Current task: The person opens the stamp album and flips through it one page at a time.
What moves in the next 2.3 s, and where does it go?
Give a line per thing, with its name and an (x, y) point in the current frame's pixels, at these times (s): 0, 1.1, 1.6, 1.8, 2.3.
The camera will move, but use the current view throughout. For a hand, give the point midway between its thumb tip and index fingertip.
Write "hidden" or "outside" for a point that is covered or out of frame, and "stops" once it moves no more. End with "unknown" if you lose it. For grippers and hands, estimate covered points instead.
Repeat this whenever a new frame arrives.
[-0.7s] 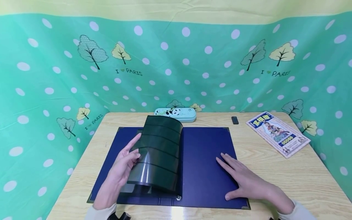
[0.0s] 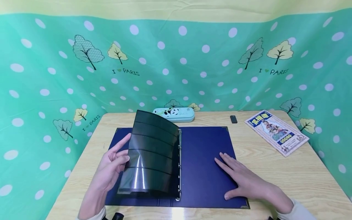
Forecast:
left hand: (128, 146) (118, 157) (124, 158) (127, 160) (131, 165)

